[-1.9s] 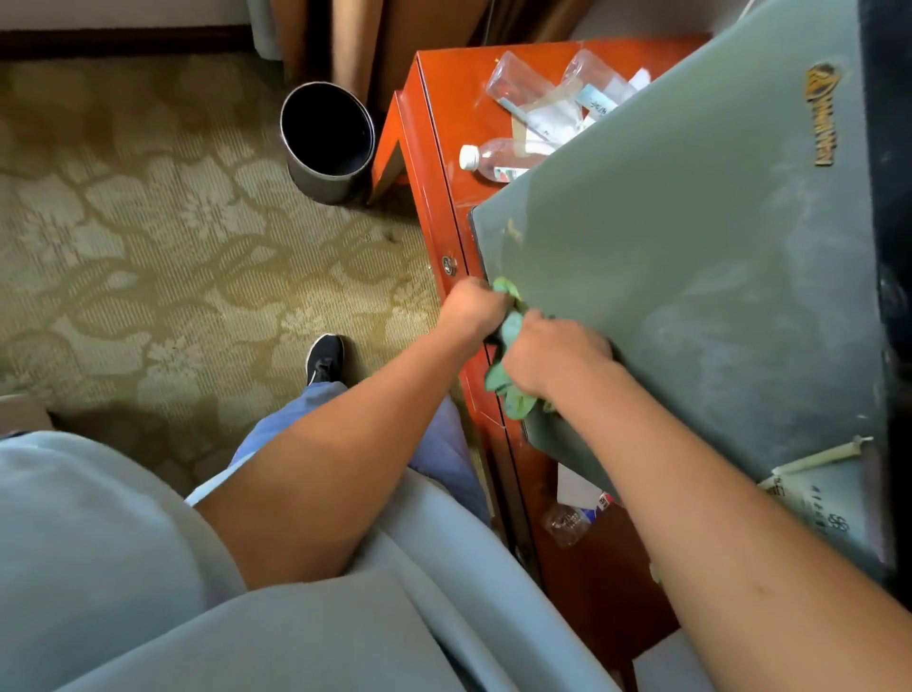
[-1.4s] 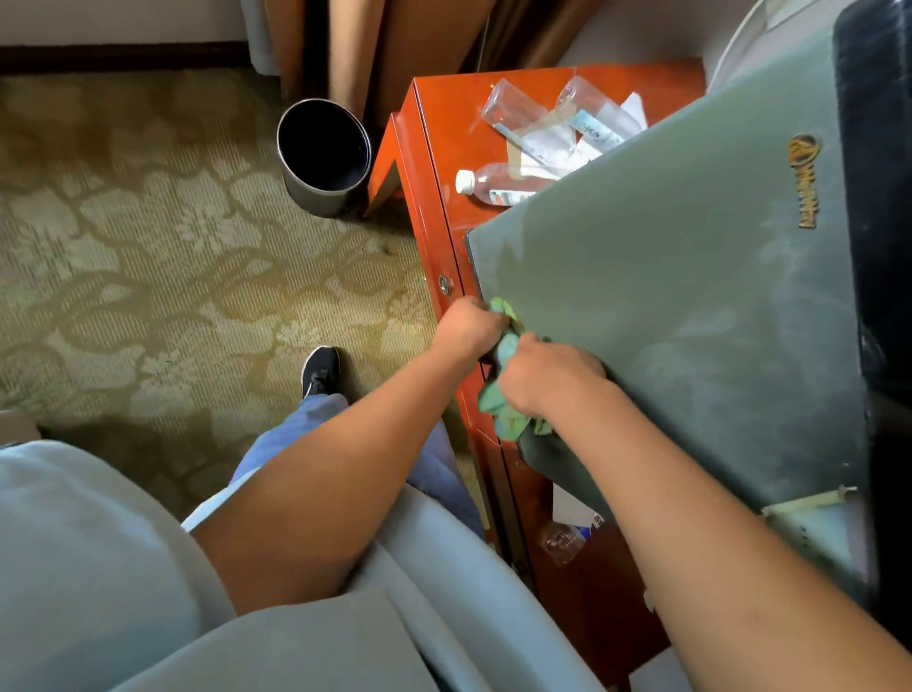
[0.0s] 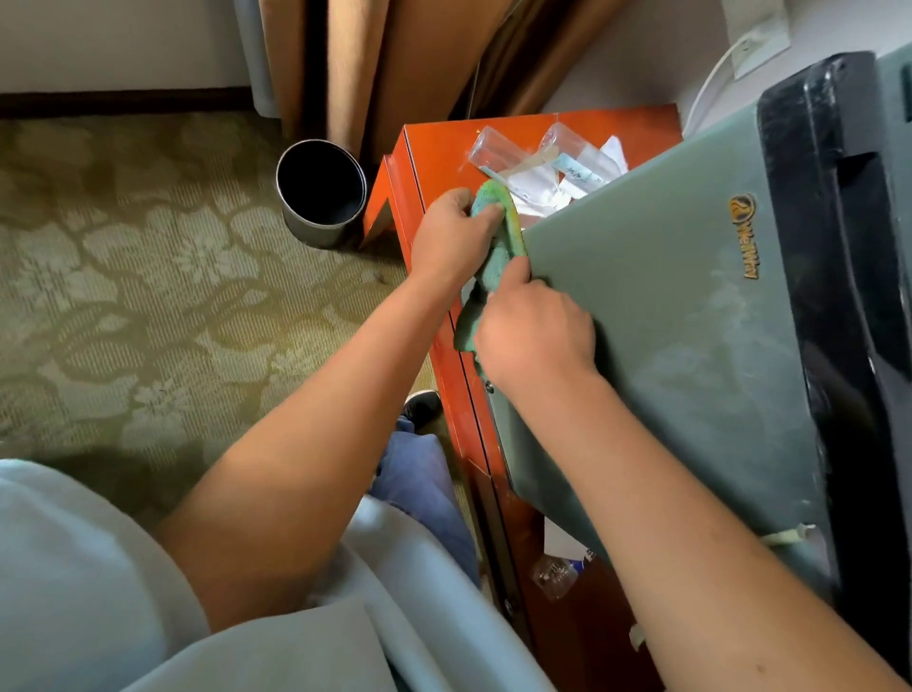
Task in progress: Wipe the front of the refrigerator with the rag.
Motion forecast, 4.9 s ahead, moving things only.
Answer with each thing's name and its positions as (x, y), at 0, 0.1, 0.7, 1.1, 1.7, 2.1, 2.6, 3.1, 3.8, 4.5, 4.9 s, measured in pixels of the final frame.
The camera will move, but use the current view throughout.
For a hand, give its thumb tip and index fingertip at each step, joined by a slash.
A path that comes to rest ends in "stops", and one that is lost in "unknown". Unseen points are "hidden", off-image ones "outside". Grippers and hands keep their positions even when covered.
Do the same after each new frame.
green and yellow rag: (493, 254) (484, 270) (470, 292) (468, 316) (484, 372) (492, 309) (625, 363) (631, 336) (485, 273) (804, 52) outside
left hand: (492, 210)/(477, 232) (475, 240)/(468, 260) (459, 266)/(461, 278) (456, 290)/(454, 298) (472, 354)/(470, 360) (483, 295)/(484, 299) (639, 364)/(621, 381) (670, 358)/(626, 367) (503, 222)/(480, 236) outside outside
right hand: (501, 296)/(522, 267) (486, 317)/(504, 289) (477, 327)/(485, 302) (476, 330)/(487, 304) (492, 394)/(501, 366) (509, 356)/(519, 327) (729, 571)/(744, 504) (658, 560)/(689, 509) (492, 352)/(528, 318) outside outside

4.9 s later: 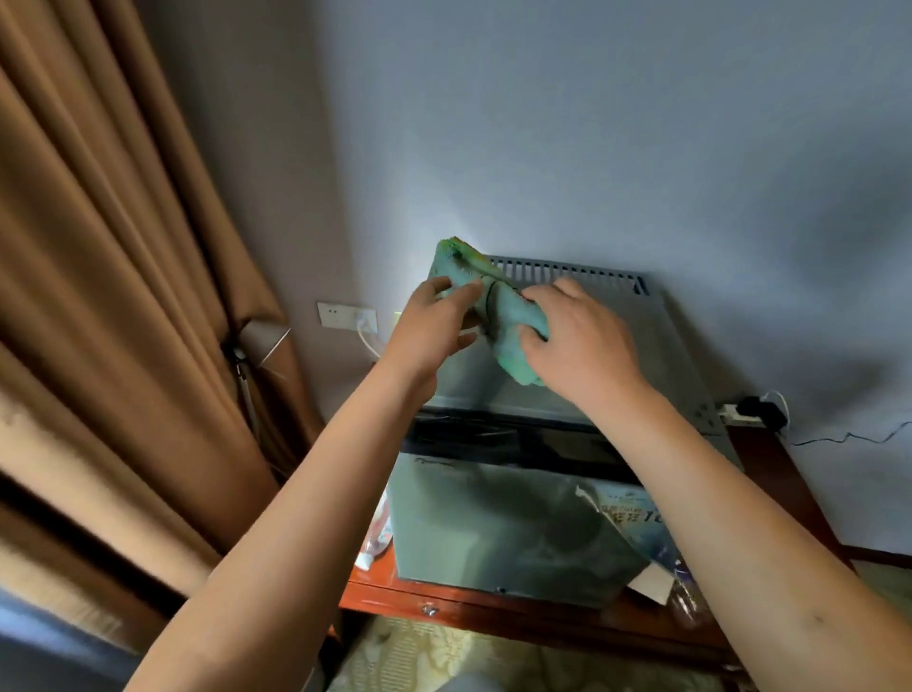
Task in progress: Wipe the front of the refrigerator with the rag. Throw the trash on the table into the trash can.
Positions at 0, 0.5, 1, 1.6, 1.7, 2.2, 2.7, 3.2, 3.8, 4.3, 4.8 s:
green and yellow rag: (499, 311) (540, 332) (569, 332) (569, 332) (569, 332) hidden hidden hidden hidden hidden hidden
clear plastic bottle with white and red label: (375, 541) (375, 541) (375, 541) (373, 517) (372, 513) (371, 495) (389, 516) (395, 521) (357, 522) (263, 571) (191, 662)
left hand: (476, 285)/(479, 286) (531, 304)/(525, 303) (377, 331)/(382, 333) (289, 425)/(293, 426) (292, 441)/(296, 444) (324, 487)/(327, 492) (339, 512)/(335, 483) (345, 509)/(344, 479) (342, 520)/(333, 514) (266, 577)/(251, 572) (182, 666)/(200, 673)
right hand: (529, 323)/(525, 298) (591, 339)/(588, 309) (385, 403)/(379, 379) (277, 457)/(273, 423) (290, 470)/(290, 441) (326, 526)/(331, 516) (346, 547)/(380, 550) (366, 546)/(386, 561) (321, 559)/(345, 575) (250, 645)/(271, 615) outside

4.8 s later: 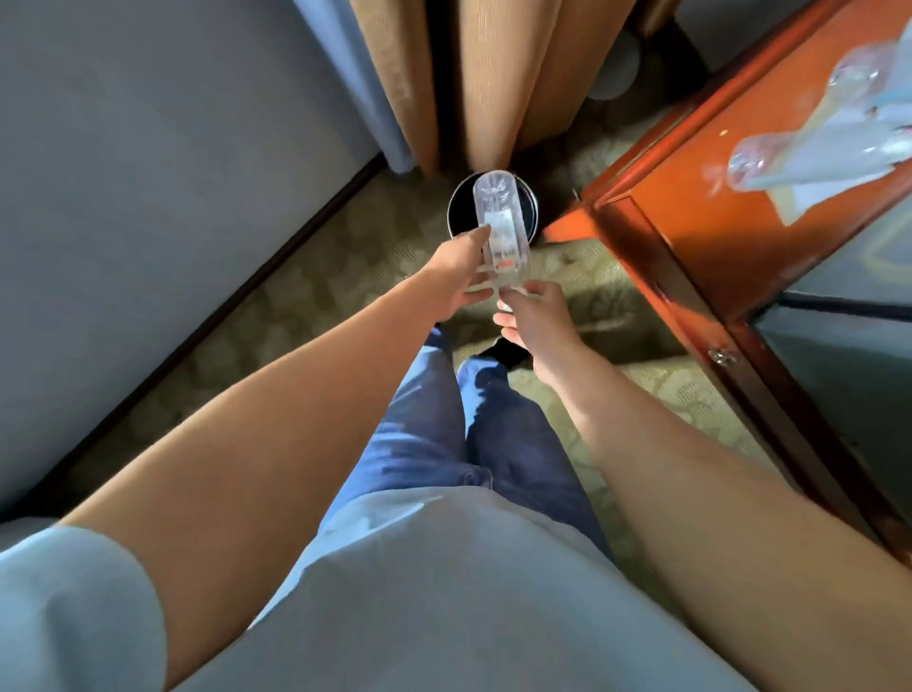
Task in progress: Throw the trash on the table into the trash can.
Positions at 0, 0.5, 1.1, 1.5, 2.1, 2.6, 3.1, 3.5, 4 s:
clear plastic bottle with white and red label: (502, 231) (472, 238) (491, 191) stops
clear plastic bottle with white cap: (815, 157) (815, 157) (815, 157) (815, 157) (831, 156) (749, 191) (651, 123) (522, 205) (489, 253)
left hand: (493, 228)/(499, 242) (475, 239)/(474, 253) (475, 255)/(485, 256) (576, 173)/(573, 198) (781, 144)/(820, 110) (775, 180)/(766, 175) (611, 158)/(608, 162) (478, 238)/(474, 244) (465, 255)/(467, 257)
right hand: (499, 288)/(515, 288) (486, 282)/(479, 287) (497, 269)/(489, 270) (593, 198)/(587, 216) (773, 208)/(759, 202) (773, 181)/(748, 204) (623, 172)/(630, 178) (522, 221)/(516, 233) (497, 248)/(490, 266)

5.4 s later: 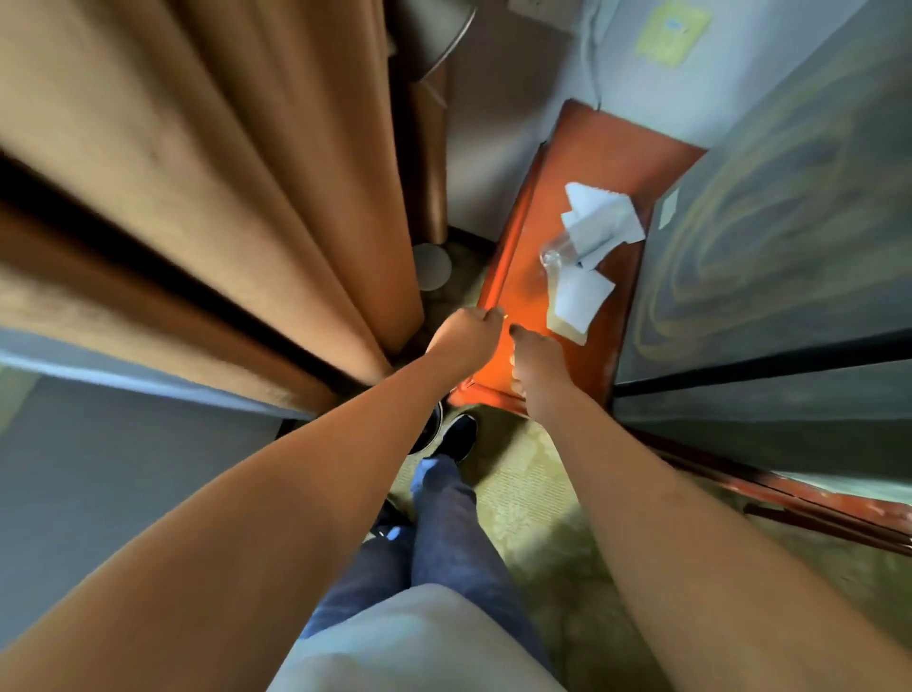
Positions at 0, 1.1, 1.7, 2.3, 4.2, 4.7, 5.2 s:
clear plastic bottle with blue label: (584, 237) (584, 242) (421, 339) (396, 458) hidden hidden hidden
brown cardboard scrap: (561, 322) (561, 322) (561, 322) (561, 322) (561, 322) (539, 292) (416, 354)
small white paper scrap: (580, 297) (580, 297) (580, 297) (580, 297) (582, 295) (547, 321) (434, 376)
left hand: (487, 317)/(487, 339) (547, 254)/(549, 247) (406, 370)/(411, 382) (384, 475)/(384, 487) (556, 306)/(565, 293) (516, 319)/(514, 302) (393, 386)/(402, 374)
right hand: (509, 333)/(508, 347) (551, 271)/(558, 280) (414, 375)/(425, 372) (397, 476)/(394, 486) (566, 310)/(598, 326) (526, 336)/(530, 341) (429, 399)/(426, 400)

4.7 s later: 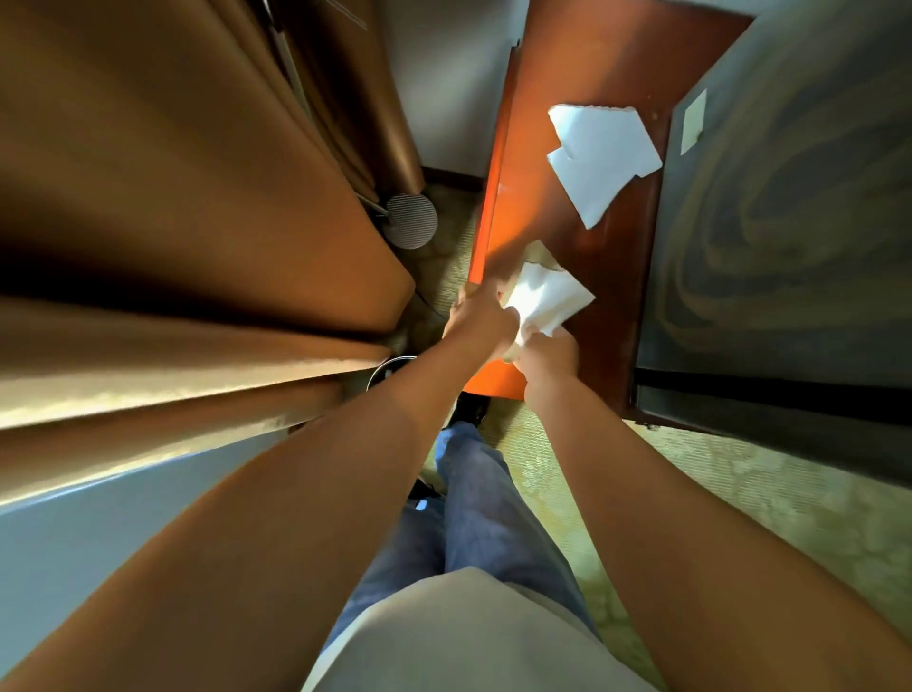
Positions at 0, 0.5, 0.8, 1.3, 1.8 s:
brown cardboard scrap: (532, 271) (394, 368) (360, 449) (361, 463) (372, 454)
small white paper scrap: (547, 300) (421, 389) (423, 440) (403, 459) (382, 416)
left hand: (507, 309)/(503, 283) (374, 411)/(384, 391) (346, 462)/(356, 444) (362, 470)/(366, 445) (357, 462)/(356, 438)
right hand: (522, 327)/(529, 327) (418, 419)/(415, 420) (414, 472)/(420, 459) (412, 478)/(408, 478) (402, 458)/(396, 459)

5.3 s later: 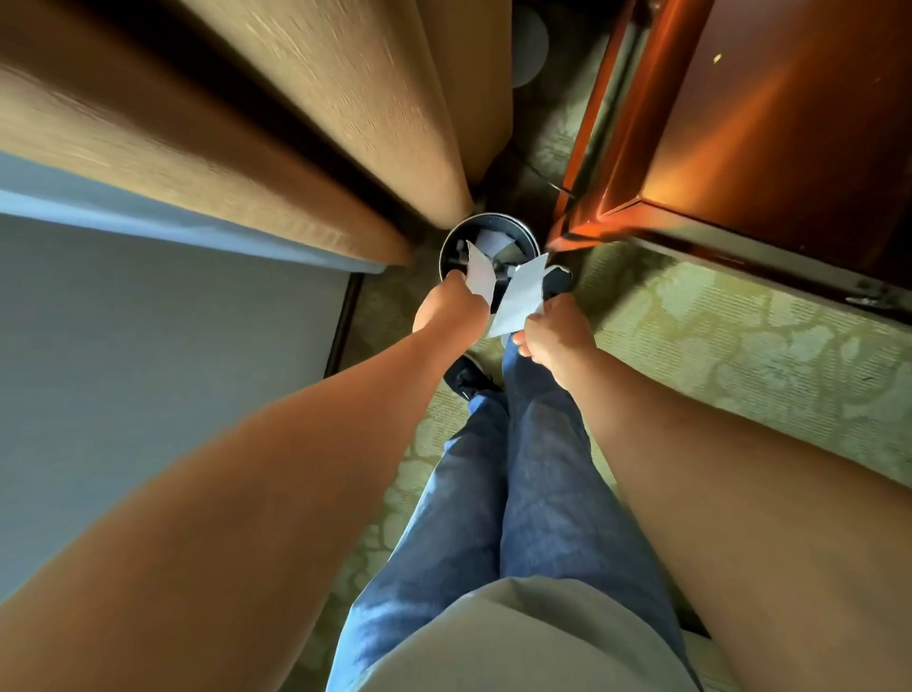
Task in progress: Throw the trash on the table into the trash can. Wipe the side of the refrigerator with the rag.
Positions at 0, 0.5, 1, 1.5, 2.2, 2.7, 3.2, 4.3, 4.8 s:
torn white paper pieces: (507, 290) (487, 264) (487, 264) (487, 264) (487, 264) hidden hidden hidden hidden
left hand: (465, 304)/(464, 288) (463, 305)/(463, 304) (448, 231)/(446, 231) unknown

